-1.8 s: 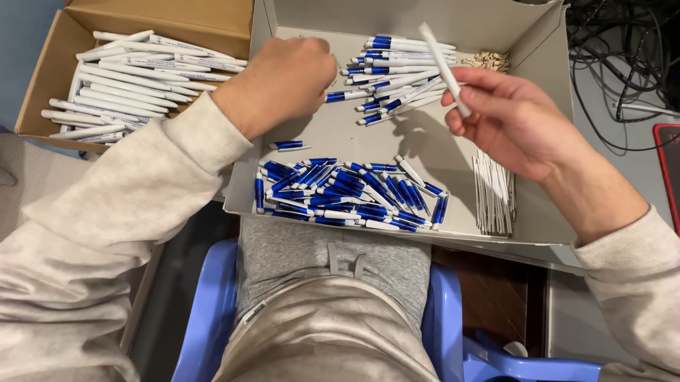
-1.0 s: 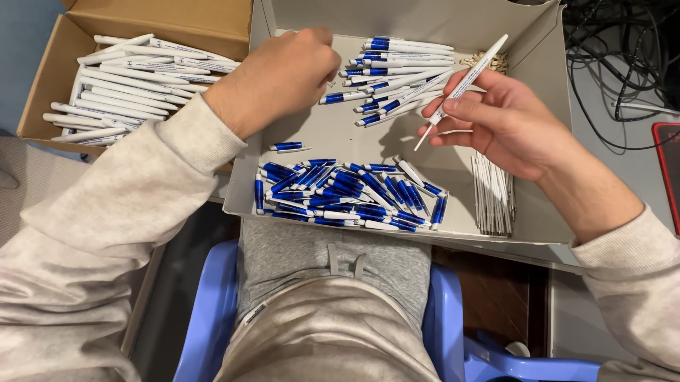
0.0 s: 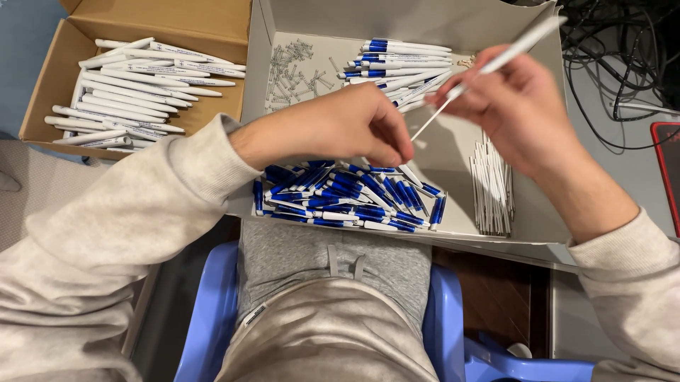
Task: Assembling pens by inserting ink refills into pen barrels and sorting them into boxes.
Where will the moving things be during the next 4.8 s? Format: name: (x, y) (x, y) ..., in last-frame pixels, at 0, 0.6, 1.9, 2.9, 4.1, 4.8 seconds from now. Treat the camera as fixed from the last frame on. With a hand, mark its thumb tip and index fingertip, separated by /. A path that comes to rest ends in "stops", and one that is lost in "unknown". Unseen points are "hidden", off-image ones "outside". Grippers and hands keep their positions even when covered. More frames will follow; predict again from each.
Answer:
white pen barrel: (508, 55) (499, 79) (462, 125) (460, 139) (443, 149) (357, 77)
thin white ink refill: (432, 118) (449, 92) (419, 115) (417, 136) (408, 143) (439, 99)
small metal spring: hidden hidden (392, 103) (404, 135) (388, 142) (419, 88)
left hand: (401, 166)/(411, 162) (404, 153)/(416, 148) (391, 100)/(393, 95) (396, 133)/(398, 140) (423, 147)/(447, 137) (316, 81)/(319, 77)
right hand: (467, 79)/(473, 73) (440, 105)/(429, 117) (429, 125)/(415, 132) (428, 141)/(414, 153) (424, 158)/(404, 150) (440, 106)/(436, 102)

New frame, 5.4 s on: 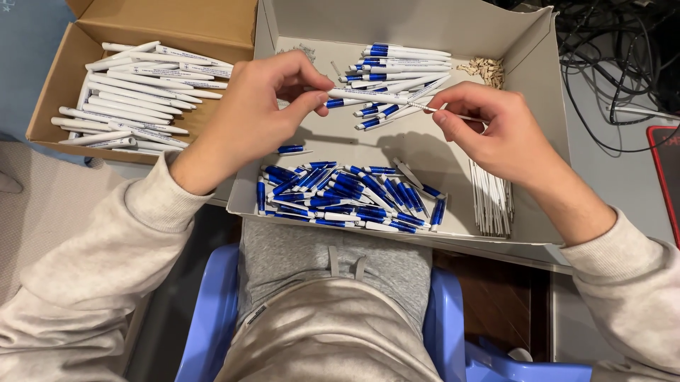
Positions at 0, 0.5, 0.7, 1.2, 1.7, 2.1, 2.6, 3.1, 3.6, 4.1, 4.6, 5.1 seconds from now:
white pen barrel: (363, 95) (378, 112) (390, 125) (392, 120) (417, 129) (422, 134) (443, 111) (407, 116) (401, 108) (388, 104) (372, 86) (371, 93)
blue pen top with white clip: (289, 150) hidden hidden hidden hidden hidden (371, 121) (394, 158) (386, 147) (378, 139) (372, 121) (369, 129)
left hand: (322, 92)/(324, 96) (343, 114)/(345, 112) (360, 130)/(374, 115) (368, 116)/(379, 123) (385, 157)/(384, 147) (287, 153)/(288, 147) (369, 137)/(377, 122) (393, 172)/(397, 160) (379, 155)/(389, 150) (375, 146)/(380, 144) (371, 132)/(375, 123) (367, 143)/(369, 129)
right hand: (437, 115)/(433, 115) (428, 118)/(421, 114) (440, 124)/(427, 100) (441, 118)/(433, 89) (427, 131)/(409, 115) (436, 138)/(419, 119) (444, 116)/(439, 114) (410, 133)/(400, 107) (503, 103)/(504, 105) (485, 99)/(488, 106) (421, 92)/(422, 88) (428, 87)/(424, 74)

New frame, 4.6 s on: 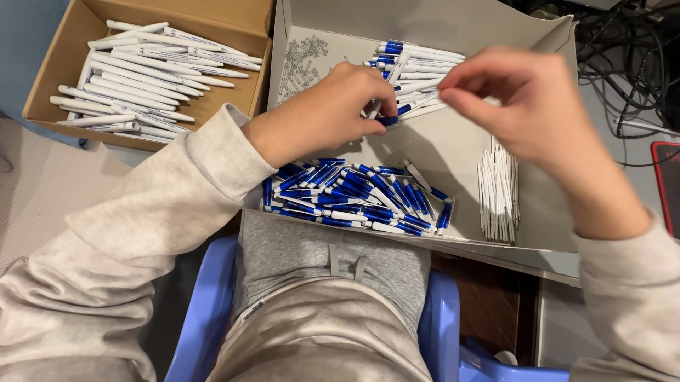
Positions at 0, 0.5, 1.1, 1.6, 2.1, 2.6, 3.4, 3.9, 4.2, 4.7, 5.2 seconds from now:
white pen barrel: (389, 85) (387, 92) (393, 95) (398, 97) (397, 91) (398, 89) (398, 83) (406, 84) (409, 85) (412, 92) (408, 97)
blue pen top with white clip: (387, 121) (383, 129) (392, 135) (398, 135) (401, 130) (402, 129) (452, 87) (467, 68) (463, 69) (458, 75) (456, 80)
small beige plastic click piece: (440, 91) (446, 84) (418, 118) (415, 129) (415, 125) hidden hidden hidden hidden hidden hidden
left hand: (384, 132)/(388, 123) (379, 143)/(382, 128) (389, 148)/(390, 138) (395, 151)/(391, 141) (398, 147)/(392, 137) (399, 145)/(389, 135) (392, 109)/(418, 66) (387, 110)/(436, 60) (388, 109)/(439, 63) (389, 114)/(426, 70) (396, 115)/(409, 91)
right hand: (441, 95)/(443, 91) (447, 90)/(445, 76) (419, 120)/(421, 115) (416, 128)/(418, 126) (419, 122)/(416, 124) (414, 121)/(414, 124) (454, 91)/(466, 76) (466, 76)/(472, 64) (466, 78)/(467, 69) (460, 82)/(458, 70) (459, 83)/(450, 72)

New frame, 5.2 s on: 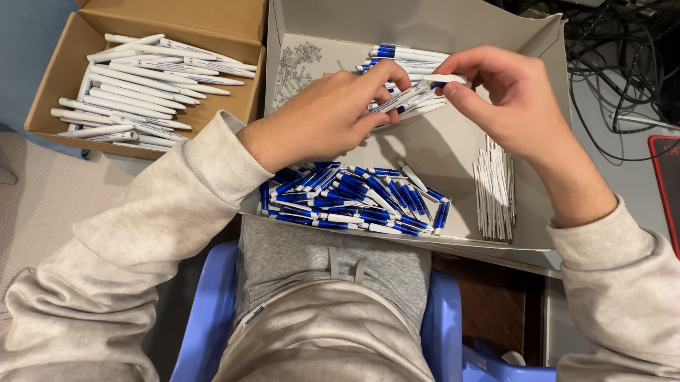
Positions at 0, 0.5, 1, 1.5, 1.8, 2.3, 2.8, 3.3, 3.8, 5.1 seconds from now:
white pen barrel: (397, 100) (393, 103) (386, 105) (386, 99) (389, 98) (390, 95) (385, 94) (385, 92) (389, 97) (387, 100)
blue pen top with white clip: (444, 82) (452, 81) (443, 91) (435, 98) (429, 102) (428, 95) (431, 92) (426, 92) (430, 98) (430, 100)
left hand: (387, 117)/(398, 93) (390, 116)/(397, 95) (389, 115)/(399, 97) (398, 108)/(407, 91) (394, 103)/(400, 96) (403, 107)/(400, 92) (398, 99)/(386, 100) (398, 99)/(387, 99) (402, 104)/(390, 106) (396, 108)/(382, 115)
right hand: (448, 85)/(439, 73) (447, 85)/(439, 74) (435, 96)/(425, 85) (426, 107)/(435, 89) (431, 87)/(432, 120) (433, 93)/(428, 113) (435, 101)/(433, 88) (436, 88)/(427, 98) (437, 84)/(444, 131) (437, 85)/(440, 126)

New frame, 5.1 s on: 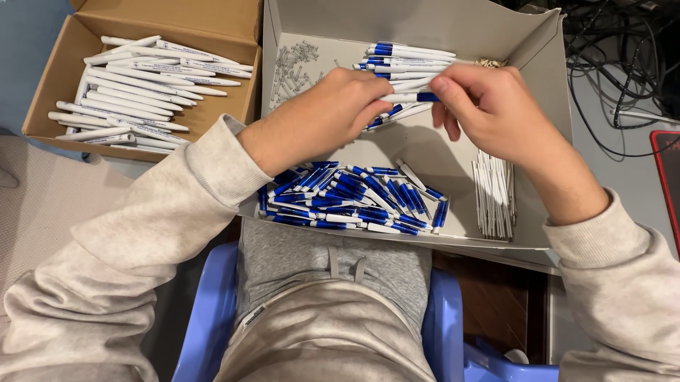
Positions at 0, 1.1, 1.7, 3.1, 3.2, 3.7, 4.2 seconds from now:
blue pen top with white clip: (428, 97) (427, 97) (429, 91) (387, 61) (379, 59) (374, 64) (374, 64)
left hand: (393, 105)/(380, 112) (389, 107)/(369, 116) (391, 103)/(369, 115) (317, 163)/(311, 156) (317, 167)/(313, 156) (314, 170)/(306, 160) (337, 177)/(319, 155)
right hand: (435, 81)/(438, 123) (421, 109)/(423, 88) (425, 101)/(429, 88) (406, 69)/(383, 55) (398, 67)/(373, 48) (386, 66)/(366, 57) (414, 73)/(370, 60)

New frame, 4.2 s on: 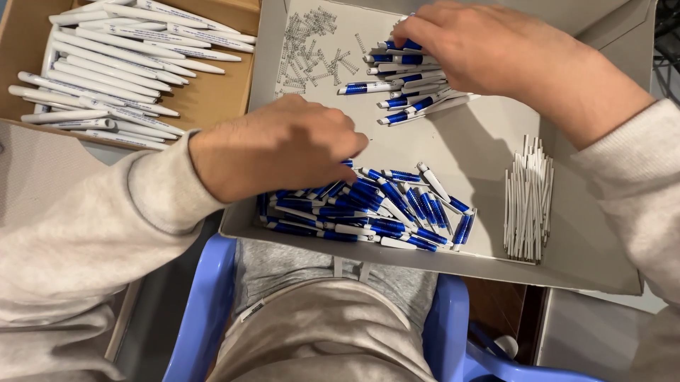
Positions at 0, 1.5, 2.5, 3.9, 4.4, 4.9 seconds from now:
blue pen top with white clip: (406, 40) (419, 19) stops
left hand: (354, 181)/(335, 153) (303, 60)/(313, 69) (316, 66)/(326, 70) (340, 79)/(346, 95) (353, 93)/(341, 99) (343, 99)/(346, 110)
right hand: (457, 58)/(404, 37) (515, 21)/(495, 24) (405, 84)/(388, 64) (427, 70)/(401, 40) (507, 171)/(509, 168) (505, 179)/(508, 185)

